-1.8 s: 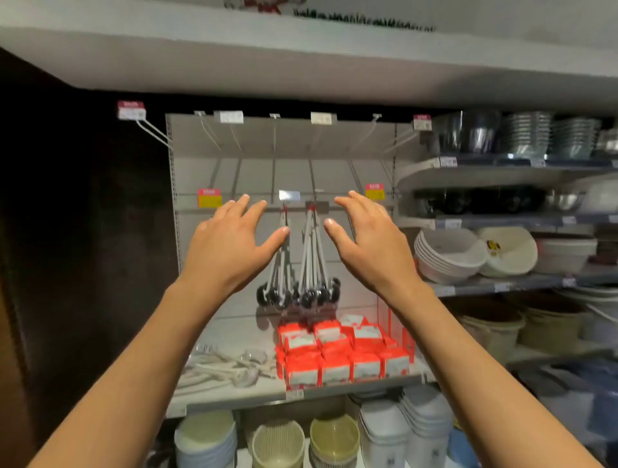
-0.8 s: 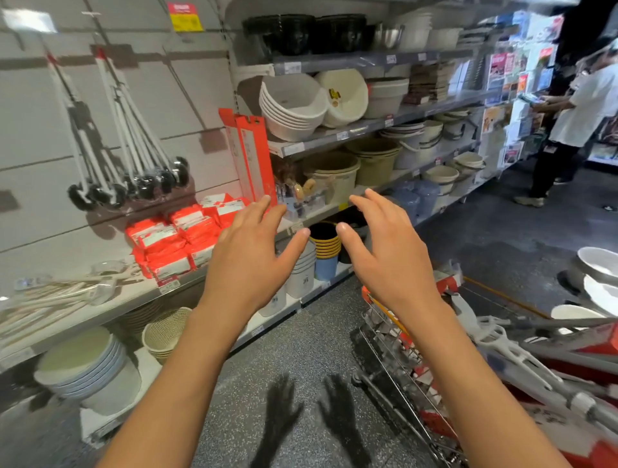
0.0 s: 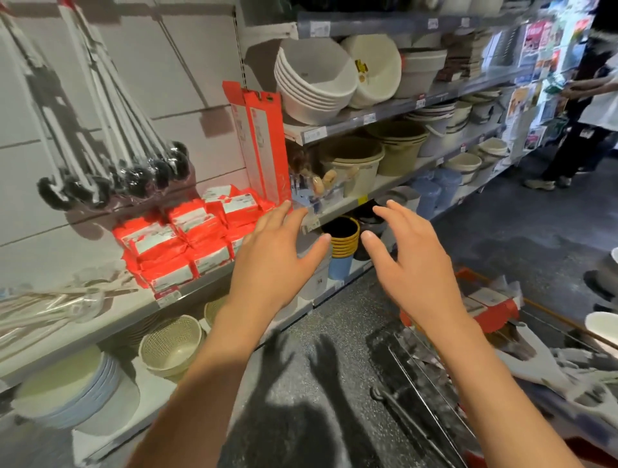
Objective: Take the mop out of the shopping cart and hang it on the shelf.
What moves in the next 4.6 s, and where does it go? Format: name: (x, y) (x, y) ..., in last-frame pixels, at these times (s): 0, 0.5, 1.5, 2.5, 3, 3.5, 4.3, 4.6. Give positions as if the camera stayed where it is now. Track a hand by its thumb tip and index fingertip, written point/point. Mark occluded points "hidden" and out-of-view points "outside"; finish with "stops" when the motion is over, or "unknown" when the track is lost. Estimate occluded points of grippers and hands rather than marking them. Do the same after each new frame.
sponge mop with red and grey handle: (594, 391) (594, 391) (594, 391) outside outside outside outside outside
left hand: (326, 235)/(305, 205) (312, 200)/(305, 183) outside outside outside outside outside outside
right hand: (365, 231)/(372, 206) (334, 195)/(348, 180) outside outside outside outside outside outside

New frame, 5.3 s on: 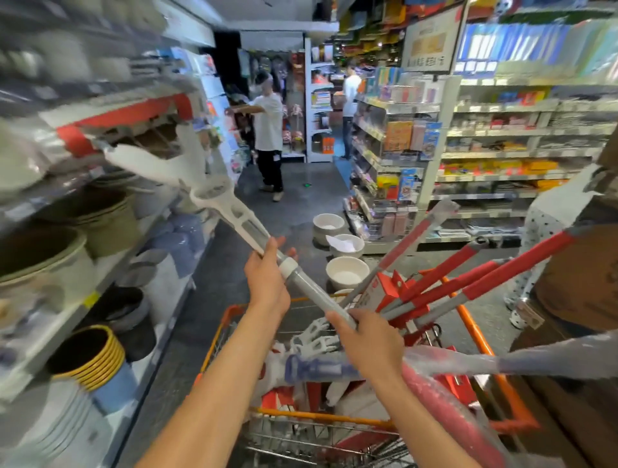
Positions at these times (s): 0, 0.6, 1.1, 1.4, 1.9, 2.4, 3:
sponge mop with red and grey handle: (289, 268) (208, 317) outside hidden hidden hidden hidden
left hand: (273, 241)/(276, 239) (165, 266)/(187, 277) outside unknown
right hand: (329, 309)/(342, 330) (254, 363)/(247, 387) outside unknown

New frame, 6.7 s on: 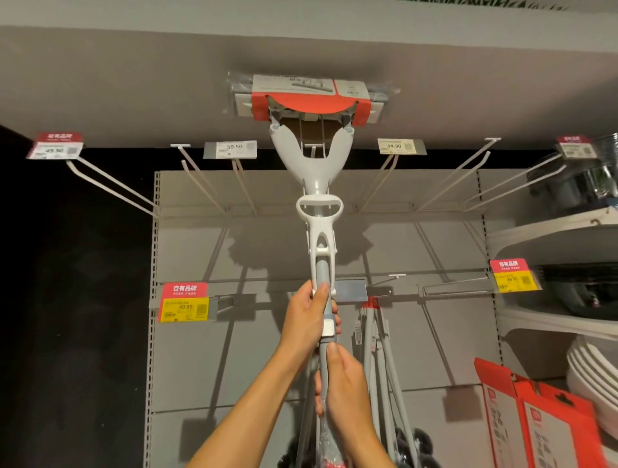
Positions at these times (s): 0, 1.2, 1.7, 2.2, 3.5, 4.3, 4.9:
sponge mop with red and grey handle: (327, 328) (336, 324) (326, 329) (325, 340) (279, 360) (264, 367) (70, 420)
left hand: (328, 283)/(334, 297) (335, 274)/(340, 290) (325, 278)/(332, 292) (320, 281)/(330, 300) (272, 298)/(285, 317) (254, 299)/(268, 322) (78, 326)/(125, 337)
right hand: (330, 341)/(316, 366) (337, 339)/(315, 357) (355, 275)/(334, 277) (316, 237)/(304, 248) (281, 239)/(266, 254) (263, 246)/(247, 259) (102, 255)/(85, 271)

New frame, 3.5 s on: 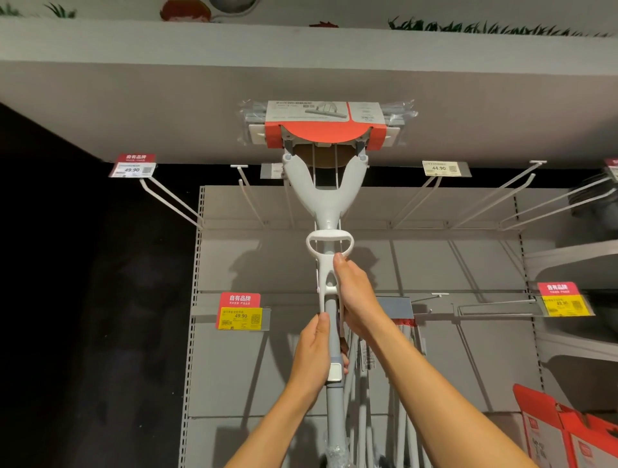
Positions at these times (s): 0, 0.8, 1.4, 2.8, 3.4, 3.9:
sponge mop with red and grey handle: (334, 371) (320, 378) (156, 414) (167, 348) (162, 350) (164, 338)
left hand: (327, 311)/(338, 330) (309, 311)/(320, 334) (165, 329)/(198, 342) (167, 290)/(195, 296) (161, 292)/(193, 295) (160, 283)/(194, 287)
right hand: (335, 256)/(320, 269) (318, 262)/(303, 274) (185, 266)/(169, 280) (186, 246)/(175, 258) (181, 249)/(173, 262) (179, 239)/(168, 253)

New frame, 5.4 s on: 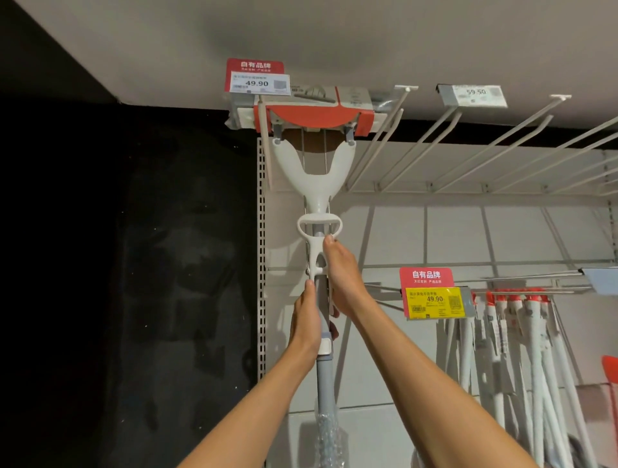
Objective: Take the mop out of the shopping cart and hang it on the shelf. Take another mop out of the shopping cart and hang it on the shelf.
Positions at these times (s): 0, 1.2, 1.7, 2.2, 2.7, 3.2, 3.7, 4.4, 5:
left hand: (312, 282)/(327, 290) (312, 298)/(327, 308) (307, 310)/(324, 319) (295, 279)/(299, 268) (327, 351)/(305, 300) unknown
right hand: (326, 237)/(309, 252) (324, 264)/(312, 278) (322, 271)/(315, 283) (331, 262)/(327, 249) (387, 323)/(382, 283) unknown

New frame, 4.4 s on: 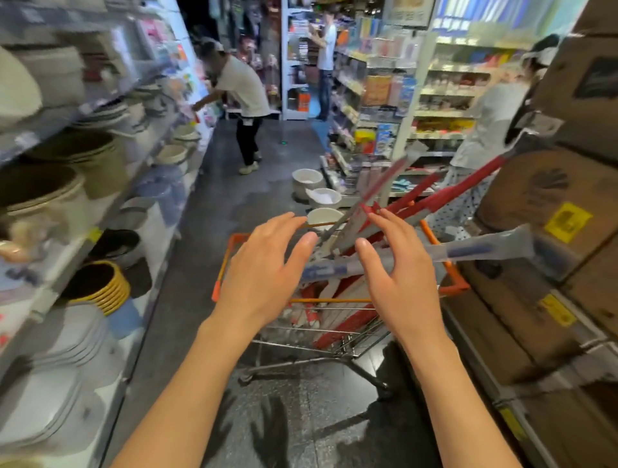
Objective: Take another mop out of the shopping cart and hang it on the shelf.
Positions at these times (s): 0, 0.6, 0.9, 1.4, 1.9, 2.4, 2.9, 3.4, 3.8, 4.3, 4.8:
blue and white sponge mop in plastic sleeve: (384, 259) (384, 259) (384, 259) (378, 267) (377, 269) (385, 252) (379, 228) (297, 203) (172, 215) (85, 288) (65, 278)
left hand: (310, 232)/(308, 215) (404, 224)/(403, 234) (413, 233)/(405, 238) (374, 256)/(375, 266) (382, 262)/(380, 265) (392, 242)/(389, 243) (385, 218)/(386, 217) (301, 187)/(297, 191) (154, 178)/(147, 184) outside outside
right hand: (361, 237)/(366, 211) (440, 228)/(445, 215) (437, 230)/(440, 219) (406, 260)/(403, 248) (413, 246)/(423, 255) (426, 234)/(432, 236) (429, 217)/(441, 225) (358, 213)/(365, 232) (253, 255)/(266, 274) (152, 302)/(140, 307) outside

